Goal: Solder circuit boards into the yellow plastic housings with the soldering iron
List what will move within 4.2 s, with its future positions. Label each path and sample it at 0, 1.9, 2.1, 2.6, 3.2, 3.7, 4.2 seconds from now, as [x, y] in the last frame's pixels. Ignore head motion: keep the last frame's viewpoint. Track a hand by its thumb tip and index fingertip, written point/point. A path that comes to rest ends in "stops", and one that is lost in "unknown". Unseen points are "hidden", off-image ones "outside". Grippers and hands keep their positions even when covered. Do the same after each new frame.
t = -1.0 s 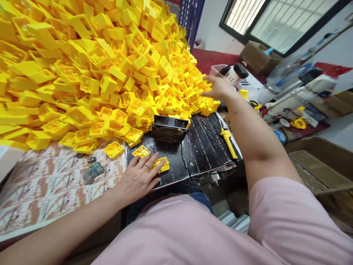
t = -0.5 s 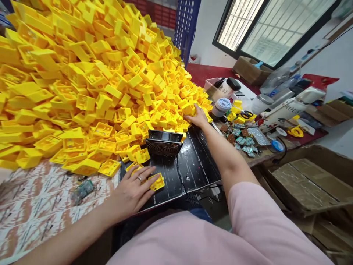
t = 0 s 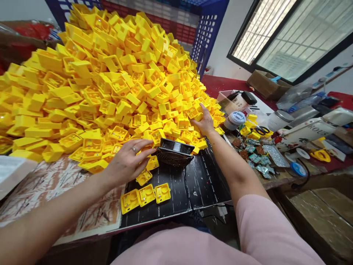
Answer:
large handful of yellow housings: hidden hidden [198, 138] [193, 131] [197, 120] [102, 85] hidden
left hand: [147, 154]/[155, 150] [140, 125]/[140, 116] [176, 153]/[182, 143] [184, 136]/[188, 119] [190, 125]/[193, 112] [98, 95]/[76, 55] [124, 112]/[125, 97]

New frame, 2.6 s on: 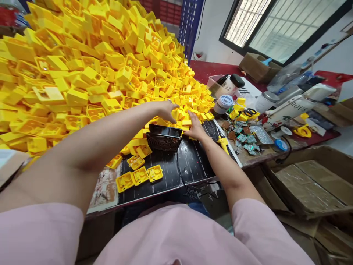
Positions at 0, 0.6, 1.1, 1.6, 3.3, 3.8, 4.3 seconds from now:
large handful of yellow housings: [183, 118] [186, 107] [81, 72] hidden hidden hidden hidden
small handful of yellow housings: hidden hidden hidden [190, 126] [193, 130] [147, 86] hidden
yellow plastic housing: hidden hidden [54, 187] [54, 187] [60, 193] [61, 185] [58, 187]
left hand: [174, 122]/[178, 106] [178, 111]/[182, 99] [78, 82]/[46, 39] [108, 100]/[109, 86] [77, 191]/[87, 177] [89, 186]/[85, 173] [89, 188]/[77, 177]
right hand: [181, 129]/[185, 112] [178, 118]/[186, 101] [108, 100]/[83, 57] [181, 128]/[184, 120] [187, 133]/[187, 128] [146, 95]/[145, 84] [193, 127]/[198, 121]

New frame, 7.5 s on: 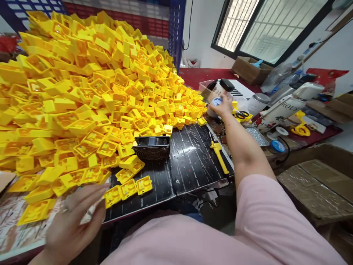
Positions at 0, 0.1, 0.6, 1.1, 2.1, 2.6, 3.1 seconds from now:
light blue tea tumbler: [213, 110] [215, 107] [192, 195] [188, 219] [189, 200] [197, 205] [197, 199]
light blue tumbler lid: [217, 102] [221, 98] [216, 221] [199, 252] [204, 232] [222, 243] [259, 227]
left hand: [98, 202]/[103, 187] [123, 192]/[139, 183] [208, 193]/[194, 147] [209, 204]/[195, 165] [199, 212]/[192, 170] [205, 226]/[205, 178] [202, 218]/[195, 171]
right hand: [209, 105]/[220, 95] [212, 104]/[222, 90] [197, 186]/[200, 156] [191, 195]/[186, 180] [201, 224]/[198, 171] [222, 216]/[199, 192] [260, 219]/[245, 155]

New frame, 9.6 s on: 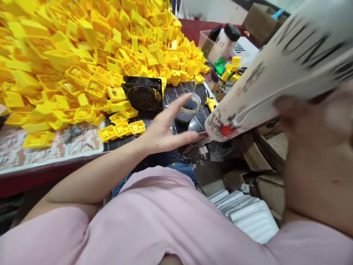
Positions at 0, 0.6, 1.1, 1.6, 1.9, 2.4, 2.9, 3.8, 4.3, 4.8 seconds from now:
white printed thermos: hidden [189, 153] [188, 162] [173, 153] [170, 149] [166, 157] [161, 166] [134, 130] [132, 113] [129, 104]
white thermos cup cap with handle: hidden [218, 123] [213, 160] [226, 122] [207, 120] hidden hidden [206, 120] stops
left hand: [197, 136]/[197, 95] [190, 173]/[189, 128] [183, 178]/[189, 143] [173, 170]/[168, 135] [171, 166]/[164, 131] [162, 172]/[169, 137] [147, 187]/[169, 157] [143, 139]/[135, 98] [154, 122]/[152, 86] [148, 110]/[147, 77]

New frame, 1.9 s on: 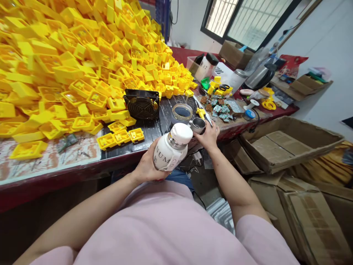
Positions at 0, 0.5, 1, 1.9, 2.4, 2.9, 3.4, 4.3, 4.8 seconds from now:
white printed thermos: [169, 152] [166, 159] [164, 164] [136, 134] [136, 119] [134, 111] [132, 107] [134, 104] [134, 104]
left hand: [170, 169]/[162, 137] [164, 172]/[167, 141] [152, 183]/[170, 157] [145, 142]/[137, 108] [156, 127]/[152, 97] [150, 116]/[148, 90] [149, 113]/[146, 86] [152, 110]/[149, 86] [153, 112]/[150, 87]
right hand: [190, 129]/[203, 119] [194, 138]/[179, 101] [187, 137]/[157, 104] [182, 151]/[174, 134] [153, 123]/[143, 115] [148, 113]/[143, 109] [152, 109]/[140, 108] [165, 106]/[142, 106] [165, 106]/[143, 107]

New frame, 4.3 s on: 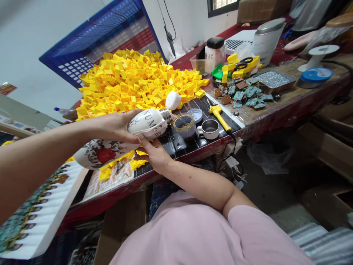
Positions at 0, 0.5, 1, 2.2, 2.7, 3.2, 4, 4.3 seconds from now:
right hand: [134, 135]/[138, 133] [135, 135]/[138, 134] [137, 134]/[138, 136] [139, 130]/[141, 133] stops

